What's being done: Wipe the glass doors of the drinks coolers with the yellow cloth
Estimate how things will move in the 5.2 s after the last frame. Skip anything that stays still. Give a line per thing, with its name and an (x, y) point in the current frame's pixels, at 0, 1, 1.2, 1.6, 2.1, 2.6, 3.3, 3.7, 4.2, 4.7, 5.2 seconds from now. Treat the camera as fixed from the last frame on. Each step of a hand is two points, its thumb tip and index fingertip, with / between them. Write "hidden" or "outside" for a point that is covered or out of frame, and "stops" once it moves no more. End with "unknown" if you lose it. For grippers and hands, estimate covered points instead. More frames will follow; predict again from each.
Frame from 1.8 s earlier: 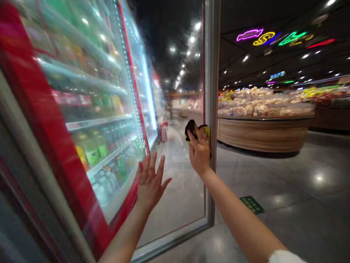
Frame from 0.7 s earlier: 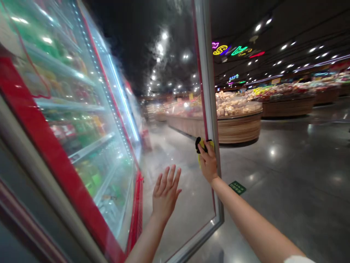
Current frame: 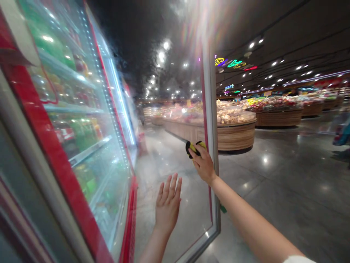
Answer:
yellow and black cloth: (195, 149) (185, 159) (184, 145) (178, 153) (163, 150) (160, 150) (119, 173) (122, 175) (113, 180) (112, 193) (106, 187)
red-framed glass cooler door: (139, 131) (145, 131) (148, 130) (151, 127) (153, 128) (159, 129) (163, 132) (164, 130) (164, 132) stops
left hand: (179, 196)/(180, 179) (160, 205)/(163, 182) (149, 210)/(150, 186) (144, 213)/(144, 190) (138, 220)/(137, 197) (131, 231)/(124, 210) (136, 232)/(125, 210) (130, 239)/(118, 217) (128, 240)/(120, 216) (119, 245)/(114, 222) (117, 247)/(114, 223)
right hand: (196, 155)/(190, 147) (182, 165)/(172, 162) (180, 151)/(173, 143) (174, 160)/(162, 155) (160, 159)/(146, 154) (155, 159)/(141, 154) (116, 188)/(95, 188) (111, 195)/(96, 187) (104, 199)/(91, 203) (95, 221)/(86, 221) (81, 217)/(78, 215)

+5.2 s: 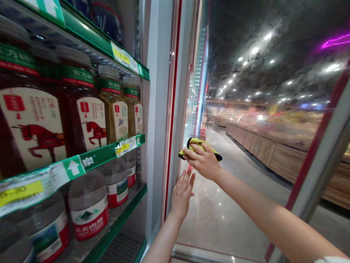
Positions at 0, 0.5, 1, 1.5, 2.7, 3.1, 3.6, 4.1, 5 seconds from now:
yellow and black cloth: (200, 149) (204, 129) (214, 125) (233, 122) (250, 129) (262, 138) (277, 133) (301, 126) (317, 118)
red-framed glass cooler door: (249, 128) (248, 125) (251, 123) (253, 119) (250, 112) (244, 119) (237, 117) (237, 112) (242, 104)
left hand: (188, 190)/(194, 174) (186, 190)/(194, 174) (188, 191)/(194, 173) (203, 156)/(196, 125) (212, 148)/(213, 126) (221, 149)/(227, 127) (235, 152)/(245, 129) (253, 154)/(272, 131) (271, 151)/(294, 126)
right hand: (186, 158)/(184, 156) (193, 138)/(188, 133) (202, 134)/(196, 128) (222, 129)/(216, 119) (241, 137)/(232, 128) (253, 144)/(244, 133) (269, 139)/(261, 127) (287, 134)/(282, 122) (300, 129)/(301, 116)

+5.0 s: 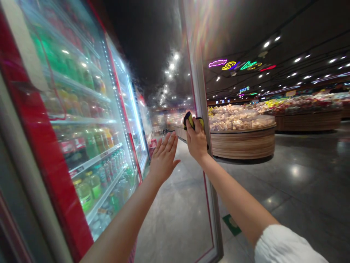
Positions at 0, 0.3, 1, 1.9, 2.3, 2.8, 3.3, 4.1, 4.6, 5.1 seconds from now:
yellow and black cloth: (194, 123) (194, 128) (183, 127) (157, 133) (138, 130) (113, 139) (95, 145) (76, 138) (95, 135) (116, 137)
red-framed glass cooler door: (131, 128) (130, 129) (127, 130) (132, 135) (135, 139) (135, 139) (133, 136) (134, 138) stops
right hand: (189, 135)/(186, 125) (189, 136)/(185, 127) (176, 133)/(171, 128) (154, 143)/(141, 137) (132, 139)/(119, 132) (102, 151)/(91, 144) (83, 161)/(66, 157) (55, 161)/(44, 160) (70, 154)/(56, 146) (100, 149)/(88, 139)

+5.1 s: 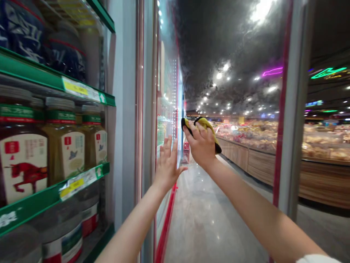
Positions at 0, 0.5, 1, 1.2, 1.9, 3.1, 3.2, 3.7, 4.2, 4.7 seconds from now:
yellow and black cloth: (201, 129) (222, 124) (233, 119) (254, 123) (261, 119) (272, 112) (273, 103) (261, 105) (240, 107) (223, 107)
red-framed glass cooler door: (217, 131) (215, 132) (209, 130) (210, 129) (208, 121) (210, 113) (210, 113) (207, 115) (205, 119) (207, 120)
left hand: (185, 166)/(177, 139) (197, 160)/(195, 134) (207, 155)/(205, 131) (214, 152)/(216, 128) (228, 147)/(235, 126) (233, 143)/(237, 122) (233, 144)/(237, 122) (223, 145)/(227, 124) (209, 146)/(209, 127) (199, 145)/(199, 122)
right hand: (189, 136)/(183, 127) (213, 131)/(204, 122) (227, 128)/(217, 121) (241, 128)/(238, 119) (256, 126)/(248, 117) (264, 119)/(255, 109) (265, 112)/(257, 103) (252, 112)/(246, 104) (233, 113)/(225, 106) (216, 116)/(208, 107)

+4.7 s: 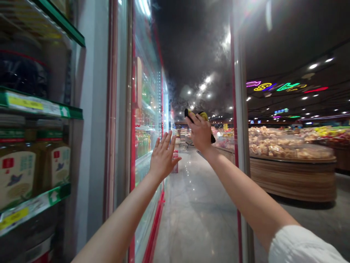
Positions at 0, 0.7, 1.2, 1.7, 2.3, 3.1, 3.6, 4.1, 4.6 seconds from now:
yellow and black cloth: (199, 119) (187, 124) (170, 122) (155, 121) (155, 119) (208, 112) (232, 115) (234, 115) (226, 119)
red-framed glass cooler door: (184, 131) (187, 132) (189, 131) (189, 132) (192, 130) (188, 125) (182, 121) (178, 121) (176, 129)
left hand: (178, 157)/(177, 134) (161, 160)/(155, 136) (160, 163)/(152, 139) (161, 165)/(147, 140) (160, 165)/(146, 140) (182, 142)/(179, 120) (205, 140)/(206, 117) (206, 142)/(209, 119) (206, 139)/(208, 121)
right hand: (194, 127)/(185, 119) (179, 130)/(170, 126) (160, 130)/(150, 127) (146, 131)/(136, 130) (143, 128)/(134, 123) (198, 115)/(191, 106) (226, 120)/(219, 109) (229, 122)/(222, 112) (224, 126)/(218, 120)

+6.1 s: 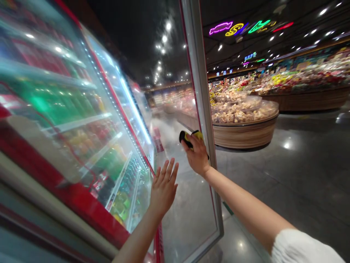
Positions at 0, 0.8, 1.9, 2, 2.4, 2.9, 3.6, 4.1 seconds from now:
yellow and black cloth: (192, 140) (187, 126) (134, 171) (140, 176) (112, 190) (113, 204) (83, 170) (107, 170)
red-framed glass cooler door: (142, 124) (143, 117) (140, 118) (141, 121) (139, 126) (140, 131) (141, 125) (142, 120)
left hand: (173, 181)/(178, 163) (166, 189)/(169, 167) (108, 233)/(115, 198) (100, 238)/(110, 202) (90, 250)/(97, 214) outside/(84, 233) (75, 255)/(72, 218) (90, 223)/(69, 196)
right hand: (190, 149)/(181, 144) (185, 137)/(178, 127) (126, 187)/(110, 182) (132, 191)/(115, 190) (102, 206)/(84, 204) (100, 227)/(83, 234) (72, 198)/(51, 203) (96, 188)/(70, 188)

